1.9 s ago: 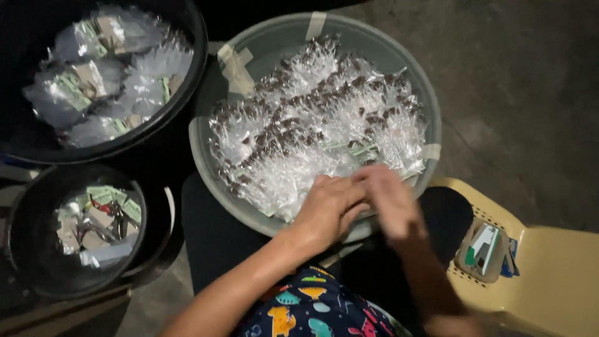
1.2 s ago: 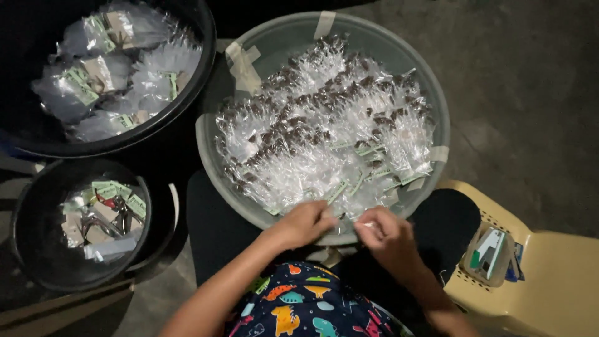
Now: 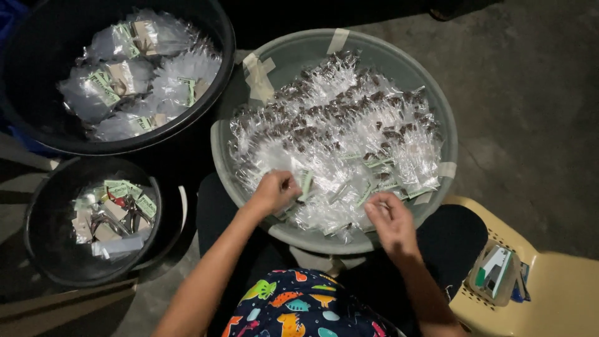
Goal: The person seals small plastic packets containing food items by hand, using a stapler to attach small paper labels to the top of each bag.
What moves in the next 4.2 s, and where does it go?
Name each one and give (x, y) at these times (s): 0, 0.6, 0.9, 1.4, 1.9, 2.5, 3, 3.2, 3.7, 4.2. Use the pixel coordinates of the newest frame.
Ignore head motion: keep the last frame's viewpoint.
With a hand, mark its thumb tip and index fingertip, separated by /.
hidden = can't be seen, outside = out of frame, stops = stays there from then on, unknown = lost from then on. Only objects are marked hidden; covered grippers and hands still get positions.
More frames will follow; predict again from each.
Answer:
bunch of labeled plastic packets on a string: hidden hidden hidden hidden (352, 221) (420, 229) (391, 235) (385, 230) (378, 223) (373, 228)
clear packet with green label: (298, 185) (334, 205) (340, 207) (350, 203) hidden hidden hidden hidden hidden hidden
left hand: (299, 195)/(291, 192) (331, 195)/(333, 191) (338, 197)/(339, 194) (348, 206)/(355, 194) (352, 205)/(352, 205) (392, 223)/(395, 219) (400, 214)/(402, 207) (370, 205)/(371, 195) (359, 205)/(366, 198) (371, 209)/(385, 199)
right hand: (368, 206)/(369, 202) (351, 180)/(353, 177) (354, 182)/(356, 178) (355, 199)/(355, 199) (355, 202)/(353, 202) (467, 216)/(483, 226) (404, 218)/(402, 213) (409, 219)/(405, 219) (384, 212)/(385, 210) (381, 208)/(383, 208)

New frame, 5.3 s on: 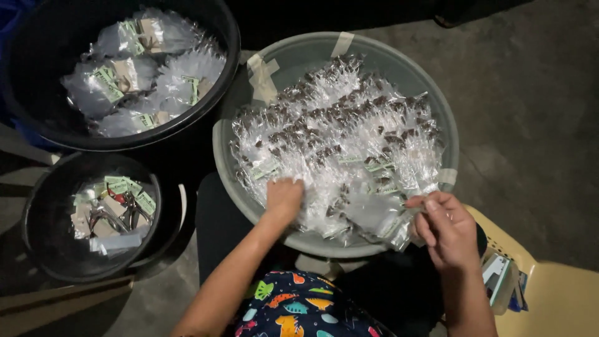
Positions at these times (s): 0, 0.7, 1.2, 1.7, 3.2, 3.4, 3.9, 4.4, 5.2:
bunch of labeled plastic packets on a string: (379, 219) (351, 225) (355, 224) (387, 220) (341, 209) (341, 210) (369, 205) (369, 206) (325, 213)
clear packet with green label: (292, 189) (354, 181) (371, 190) hidden hidden hidden hidden hidden hidden
clear packet with green label: hidden hidden hidden hidden hidden hidden (279, 190) (275, 183) (326, 171)
left hand: (301, 196)/(303, 188) (352, 203)/(362, 189) (354, 185)/(356, 183) (398, 193)/(400, 190) (339, 170)/(350, 162) (345, 170)/(344, 168) (376, 162)/(378, 159) (281, 193)/(284, 192) (321, 171)/(330, 162)
right hand: (429, 202)/(424, 201) (359, 195)/(358, 195) (374, 197)/(377, 192) (406, 196)/(407, 191) (348, 170)/(349, 166) (347, 172)/(345, 163) (379, 165)/(380, 158) (421, 174)/(419, 176) (327, 174)/(329, 172)

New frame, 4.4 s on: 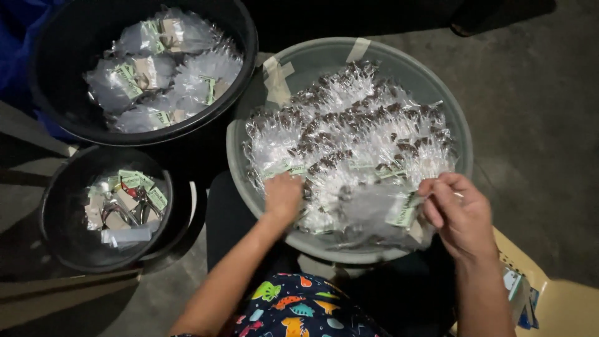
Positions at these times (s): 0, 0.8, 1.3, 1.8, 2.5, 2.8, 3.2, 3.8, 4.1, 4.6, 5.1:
bunch of labeled plastic packets on a string: (382, 213) (337, 218) (343, 214) (359, 204) (337, 196) (325, 203) (319, 205) (321, 207) (319, 207) (333, 206) (347, 202)
clear packet with green label: (285, 185) (339, 176) (345, 164) hidden hidden hidden hidden hidden hidden hidden hidden
clear packet with green label: hidden (271, 161) (271, 161) (271, 161) (282, 133) (305, 150) (306, 151) (310, 160) (311, 162) (325, 171) hidden
left hand: (291, 196)/(295, 194) (335, 175)/(344, 167) (328, 152)/(332, 149) (360, 185)/(355, 175) (282, 149)/(284, 145) (304, 166)/(297, 152) (304, 165)/(309, 152) (309, 172)/(312, 161) (310, 165)/(319, 157) (322, 160)/(323, 156) (377, 174)/(376, 169)
right hand: (437, 185)/(435, 186) (341, 179)/(343, 177) (348, 176)/(354, 166) (387, 175)/(386, 175) (349, 168)/(349, 165) (322, 162)/(321, 160) (318, 162)/(320, 163) (319, 164)/(320, 165) (317, 163)/(315, 160) (341, 171)/(344, 165) (384, 182)/(381, 178)

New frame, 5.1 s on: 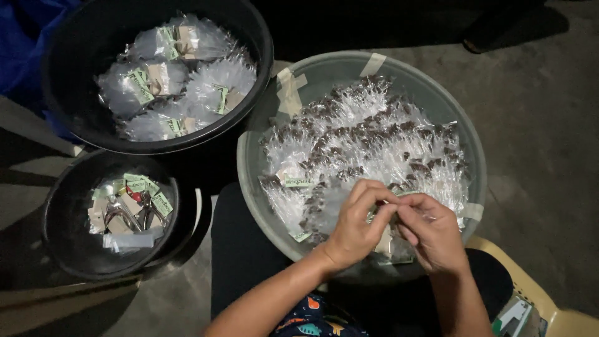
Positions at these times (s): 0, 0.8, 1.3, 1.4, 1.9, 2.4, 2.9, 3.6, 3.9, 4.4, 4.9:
bunch of labeled plastic packets on a string: (360, 229) (355, 221) (344, 233) (344, 234) (366, 232) (360, 221) (337, 230) (356, 237) (409, 239) (473, 278) (458, 270)
clear packet with green label: (298, 180) (317, 165) (341, 190) (340, 191) hidden hidden hidden hidden hidden hidden hidden
clear packet with green label: hidden hidden (288, 174) (288, 174) (288, 174) (292, 177) (323, 185) (361, 206) hidden hidden hidden
clear packet with green label: hidden hidden hidden hidden hidden hidden hidden hidden hidden (395, 191) (410, 164)
left hand: (395, 204)/(393, 199) (313, 170)/(316, 161) (336, 190)/(344, 184) (340, 192)/(345, 188) (383, 201)/(389, 197) (276, 180)/(284, 175) (321, 190)/(321, 177) (347, 192)/(344, 189) (474, 226)/(473, 216) (399, 210)/(406, 203) (398, 167)/(403, 161)
right hand: (399, 209)/(396, 205) (374, 199)/(374, 194) (341, 191)/(341, 189) (340, 195)/(339, 189) (385, 204)/(384, 195) (408, 220)/(406, 217) (338, 192)/(337, 188) (363, 210)/(366, 203) (464, 224)/(467, 217) (551, 314)/(555, 303) (494, 250)/(491, 247)

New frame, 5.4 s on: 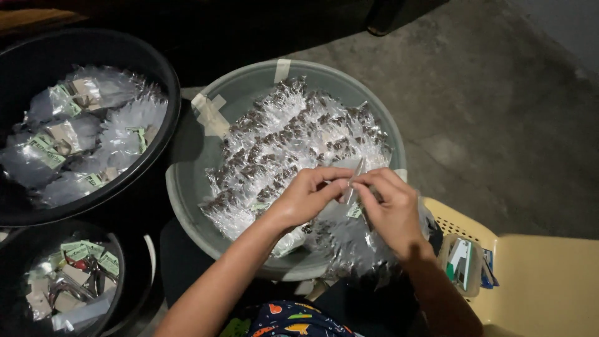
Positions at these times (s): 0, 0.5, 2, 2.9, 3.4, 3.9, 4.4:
bunch of labeled plastic packets on a string: (360, 239) (373, 242) (370, 228) (307, 201) (284, 221) (274, 222) (269, 215)
clear packet with green label: (348, 185) (384, 209) hidden hidden hidden hidden hidden
clear packet with green label: hidden hidden (289, 179) (234, 159) (255, 180) (260, 190) hidden
left hand: (347, 183)/(359, 173) (378, 196)/(380, 190) (275, 170)/(282, 161) (222, 164)/(217, 160) (252, 180)/(258, 164) (255, 178)/(261, 170) (264, 158)/(259, 147)
right hand: (352, 184)/(351, 181) (393, 211)/(395, 202) (418, 210)/(414, 210) (318, 167)/(318, 160) (260, 171)/(260, 169) (257, 179)/(250, 166) (258, 166)/(253, 146)

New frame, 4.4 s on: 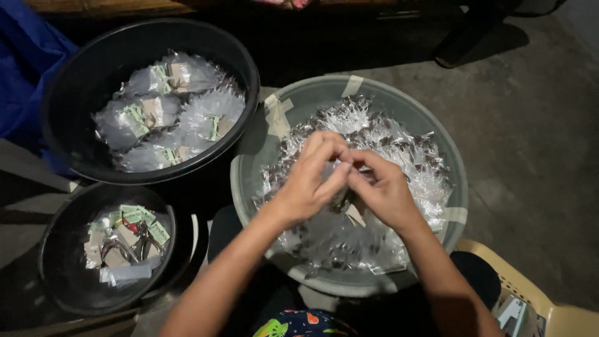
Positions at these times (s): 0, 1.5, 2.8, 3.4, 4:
bunch of labeled plastic packets on a string: (342, 223) (335, 225) (331, 224) (328, 226) (324, 220)
left hand: (351, 168)/(346, 156) (328, 169)/(333, 178) (339, 195)/(340, 197) (329, 190)/(331, 192) (343, 201)/(346, 196)
right hand: (339, 173)/(338, 154) (361, 194)/(355, 184) (348, 197)/(346, 189) (345, 204)/(343, 199) (349, 195)/(349, 193)

